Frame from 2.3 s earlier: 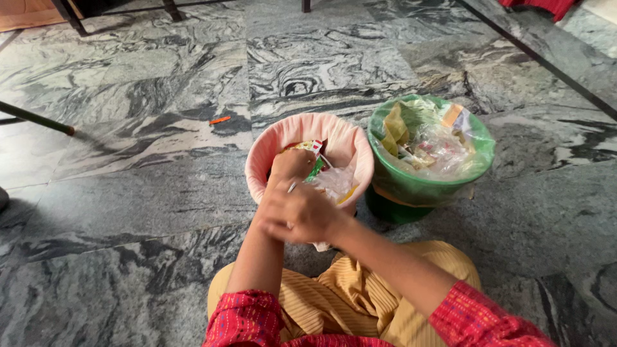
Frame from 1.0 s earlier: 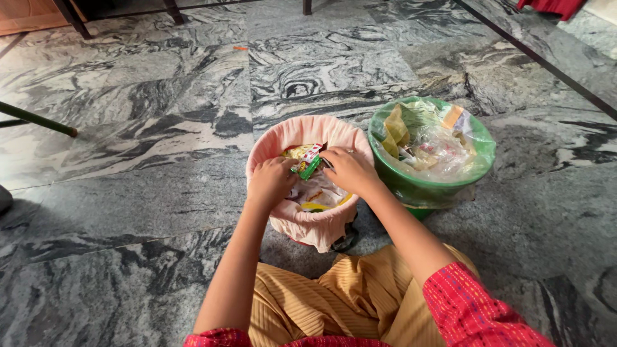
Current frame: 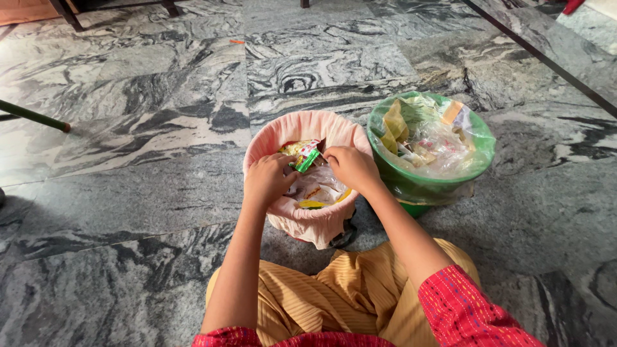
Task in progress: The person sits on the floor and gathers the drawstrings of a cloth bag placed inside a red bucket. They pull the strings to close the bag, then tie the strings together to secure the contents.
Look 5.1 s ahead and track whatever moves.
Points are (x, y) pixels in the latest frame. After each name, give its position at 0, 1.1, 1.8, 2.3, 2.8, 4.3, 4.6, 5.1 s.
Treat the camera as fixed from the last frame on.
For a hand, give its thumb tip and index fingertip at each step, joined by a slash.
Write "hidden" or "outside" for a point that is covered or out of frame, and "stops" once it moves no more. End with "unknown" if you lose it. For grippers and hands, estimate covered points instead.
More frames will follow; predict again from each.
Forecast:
cream cloth bag with dark green straps: (308, 172) (308, 172) (308, 172) (310, 179) (307, 179) (307, 185) (314, 188) (315, 193)
red plastic bucket: hidden hidden (300, 240) (300, 240) (297, 245) (314, 258) stops
green bin with clear plastic liner: (428, 152) (428, 152) (428, 152) (428, 152) (447, 153) stops
left hand: (296, 175)/(294, 162) (297, 175)/(293, 162) (298, 172)/(294, 161) (274, 159)/(273, 152) (267, 190)/(258, 178) (238, 222)/(255, 210) (251, 225)/(262, 221) (282, 233)/(294, 233)
right hand: (330, 158)/(326, 156) (331, 156)/(329, 155) (329, 158)/(329, 157) (351, 150)/(350, 145) (403, 166)/(394, 159) (391, 196)/(371, 192) (378, 191)/(363, 188) (387, 207)/(376, 201)

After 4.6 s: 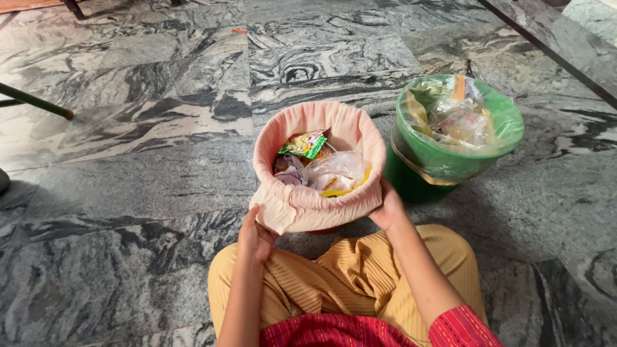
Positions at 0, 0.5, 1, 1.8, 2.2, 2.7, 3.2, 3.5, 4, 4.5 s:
cream cloth bag with dark green straps: (319, 166) (321, 169) (321, 165) (321, 164) (325, 164) (334, 160) (334, 161) (334, 162) (332, 161) (328, 167)
red plastic bucket: (323, 231) (323, 231) (323, 231) (304, 221) (297, 218) (326, 226) (324, 227) (323, 227) (321, 225) (326, 234)
left hand: (256, 205)/(266, 202) (287, 212)/(298, 213) (263, 209)/(271, 207) (302, 220)/(293, 207) (319, 221)/(321, 217) (276, 185)/(287, 188) (261, 193)/(254, 187) (275, 197)/(277, 201) (279, 192)/(283, 205) (262, 196)/(276, 200)
right hand: (380, 175)/(365, 171) (389, 189)/(379, 183) (389, 190)/(384, 184) (371, 202)/(367, 196) (368, 202)/(365, 194) (382, 196)/(387, 178) (389, 200)/(398, 185) (390, 203)/(391, 189) (385, 204)/(386, 190) (386, 204)/(389, 195)

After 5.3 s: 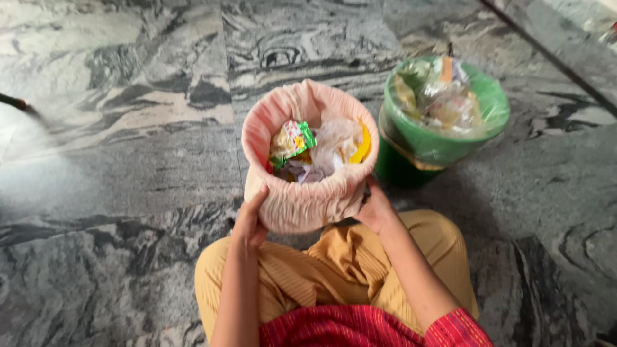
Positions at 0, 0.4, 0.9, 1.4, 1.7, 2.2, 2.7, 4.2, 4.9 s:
cream cloth bag with dark green straps: (309, 156) (303, 151) (298, 150) (302, 150) (306, 150) (308, 151) (312, 150) (301, 155) (317, 159)
left hand: (263, 189)/(276, 185) (244, 188)/(260, 176) (269, 192)/(282, 181) (287, 203)/(296, 200) (270, 199)/(283, 194) (292, 196)/(306, 195) (263, 194)/(278, 184) (271, 195)/(283, 188) (250, 195)/(261, 185)
right hand: (367, 177)/(350, 179) (362, 174)/(349, 167) (362, 177)/(360, 173) (316, 196)/(306, 191) (334, 189)/(323, 183) (356, 189)/(341, 186) (338, 191)/(325, 182) (359, 180)/(342, 172) (395, 171)/(371, 165)

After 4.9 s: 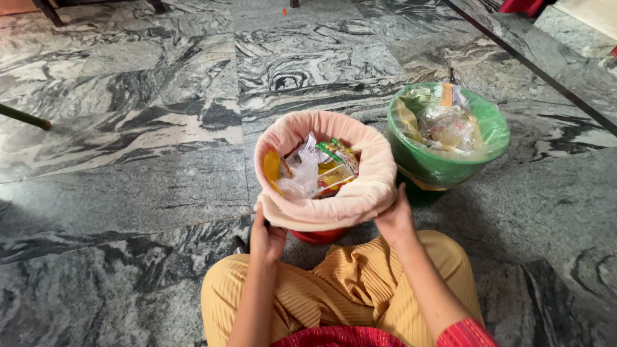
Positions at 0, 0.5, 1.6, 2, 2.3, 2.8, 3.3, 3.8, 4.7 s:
cream cloth bag with dark green straps: (326, 172) (321, 175) (324, 165) (322, 169) (323, 169) (322, 171) (322, 171) (322, 169) (311, 173)
red plastic bucket: (318, 235) (329, 229) stops
left hand: (260, 205)/(271, 196) (240, 206)/(259, 195) (263, 187)/(238, 172) (235, 182)/(237, 172) (163, 154)/(172, 150) (289, 159)/(285, 160) (254, 164)/(256, 163) (271, 108)/(278, 101) (285, 179)/(294, 167)
right hand: (402, 184)/(378, 178) (374, 210)/(365, 199) (413, 178)/(418, 162) (352, 200)/(353, 173) (330, 201)/(326, 195) (336, 188)/(335, 181) (289, 183)/(285, 177) (293, 178)/(290, 165) (383, 165)/(358, 169)

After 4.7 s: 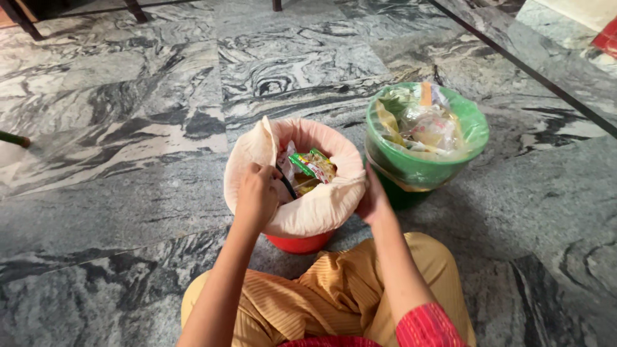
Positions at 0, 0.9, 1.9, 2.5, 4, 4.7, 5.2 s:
cream cloth bag with dark green straps: (295, 178) (299, 178) (301, 189) (294, 160) (295, 157) (292, 162) (291, 187)
left hand: (268, 186)/(276, 173) (246, 165)/(246, 150) (184, 166)/(190, 159) (165, 142)/(163, 137) (179, 138)/(187, 123) (146, 154)/(158, 149) (315, 180)/(302, 151)
right hand: (369, 167)/(344, 172) (366, 153)/(365, 131) (417, 150)/(403, 136) (417, 98)/(428, 92) (421, 105)/(404, 107) (409, 108)/(409, 105) (307, 148)/(302, 142)

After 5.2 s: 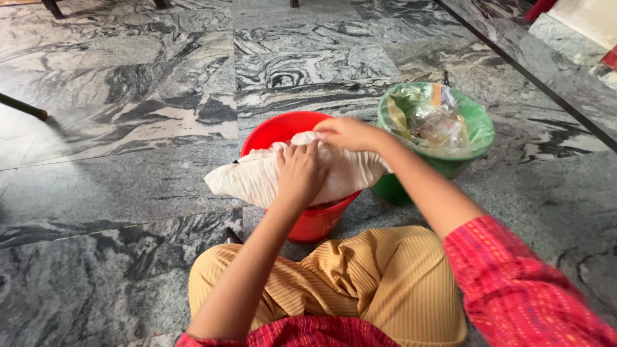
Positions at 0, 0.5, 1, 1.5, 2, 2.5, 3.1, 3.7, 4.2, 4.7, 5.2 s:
cream cloth bag with dark green straps: (301, 173) (308, 181) (304, 175) (313, 166) (318, 153) (327, 158) (330, 164) (333, 165) (335, 164) (332, 173) (333, 170)
left hand: (325, 167)/(315, 138) (313, 233)/(319, 217) (259, 189)/(262, 183) (191, 162)/(202, 148) (149, 103)/(155, 96) (160, 78)/(173, 80) (186, 117)/(182, 105) (198, 145)/(198, 130) (193, 132)/(188, 138) (268, 149)/(263, 126) (319, 121)/(307, 126)
right hand: (319, 137)/(314, 131) (318, 175)/(311, 163) (360, 145)/(358, 145) (424, 103)/(422, 90) (453, 77)/(460, 75) (470, 73)/(473, 69) (490, 121)/(475, 122) (478, 87)/(469, 83) (484, 95)/(478, 91) (423, 132)/(420, 120) (348, 147)/(354, 129)

